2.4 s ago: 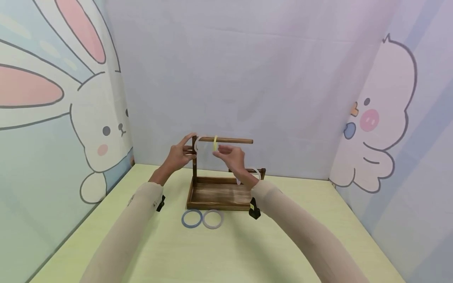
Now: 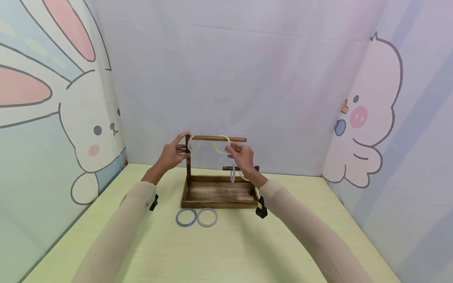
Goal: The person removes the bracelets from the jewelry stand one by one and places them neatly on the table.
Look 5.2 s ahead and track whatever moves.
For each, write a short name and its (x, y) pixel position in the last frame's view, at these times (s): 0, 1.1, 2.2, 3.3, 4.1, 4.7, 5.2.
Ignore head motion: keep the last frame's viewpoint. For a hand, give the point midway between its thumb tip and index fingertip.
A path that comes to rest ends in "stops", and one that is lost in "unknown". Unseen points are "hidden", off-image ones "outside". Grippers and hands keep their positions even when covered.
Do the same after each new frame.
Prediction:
yellow bangle: (222, 144) (241, 145) (247, 155) (234, 170) (230, 197) (230, 209) (229, 213)
right hand: (227, 145) (247, 146) (254, 155) (242, 171) (238, 195) (238, 207) (237, 212)

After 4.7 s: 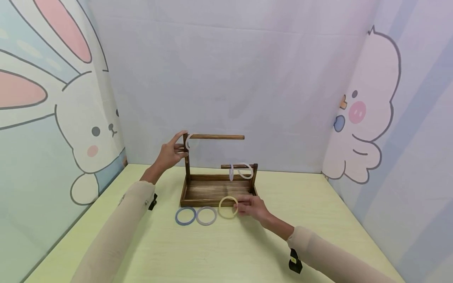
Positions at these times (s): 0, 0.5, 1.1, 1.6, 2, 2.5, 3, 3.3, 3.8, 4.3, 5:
right hand: (236, 206) (235, 211) (235, 212) (236, 212) (236, 213) (238, 210) (232, 200) (224, 194) (215, 184) (209, 174) (204, 163)

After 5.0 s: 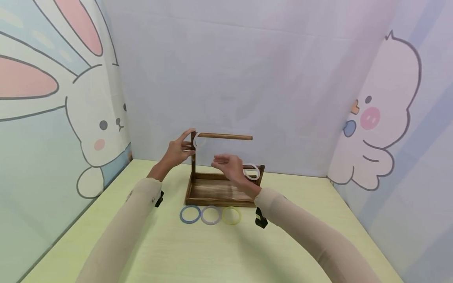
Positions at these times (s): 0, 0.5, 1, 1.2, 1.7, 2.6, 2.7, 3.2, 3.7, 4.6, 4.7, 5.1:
translucent pale pink bangle: (198, 140) (198, 140) (198, 140) (198, 140) (198, 140) (198, 141) (198, 141) (201, 141) (208, 141) (226, 143) (229, 143) (238, 145)
right hand: (212, 162) (206, 156) (202, 149) (200, 147) (197, 143) (192, 141) (192, 141) (197, 142) (207, 140) (227, 143) (229, 143) (240, 145)

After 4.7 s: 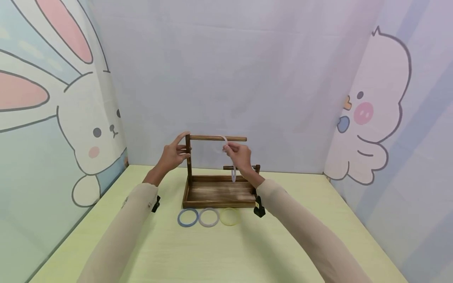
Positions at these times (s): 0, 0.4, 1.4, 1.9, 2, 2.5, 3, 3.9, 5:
translucent pale pink bangle: (224, 145) (234, 146) (247, 145) (250, 150) (251, 151) (250, 159) (247, 169) (251, 196) (251, 212)
right hand: (224, 145) (235, 146) (254, 146) (258, 150) (259, 151) (258, 158) (256, 169) (260, 195) (259, 212)

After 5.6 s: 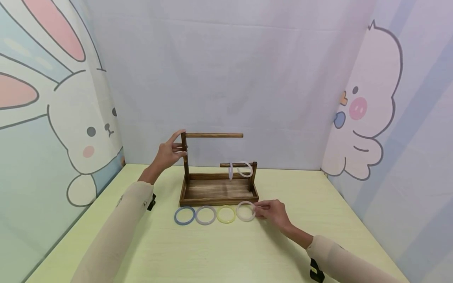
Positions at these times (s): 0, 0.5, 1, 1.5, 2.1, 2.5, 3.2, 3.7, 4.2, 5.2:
right hand: (255, 210) (256, 212) (256, 212) (256, 212) (256, 210) (254, 206) (246, 194) (238, 185) (231, 178) (231, 177)

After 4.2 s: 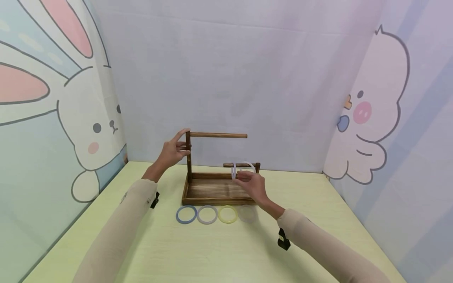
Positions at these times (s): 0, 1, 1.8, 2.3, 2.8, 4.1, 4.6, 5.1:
pale lavender bangle: (234, 171) (231, 171) (224, 172) (220, 175) (214, 187) (200, 227) (196, 231) (194, 233)
right hand: (235, 178) (235, 176) (230, 174) (227, 177) (221, 188) (207, 224) (202, 228) (202, 230)

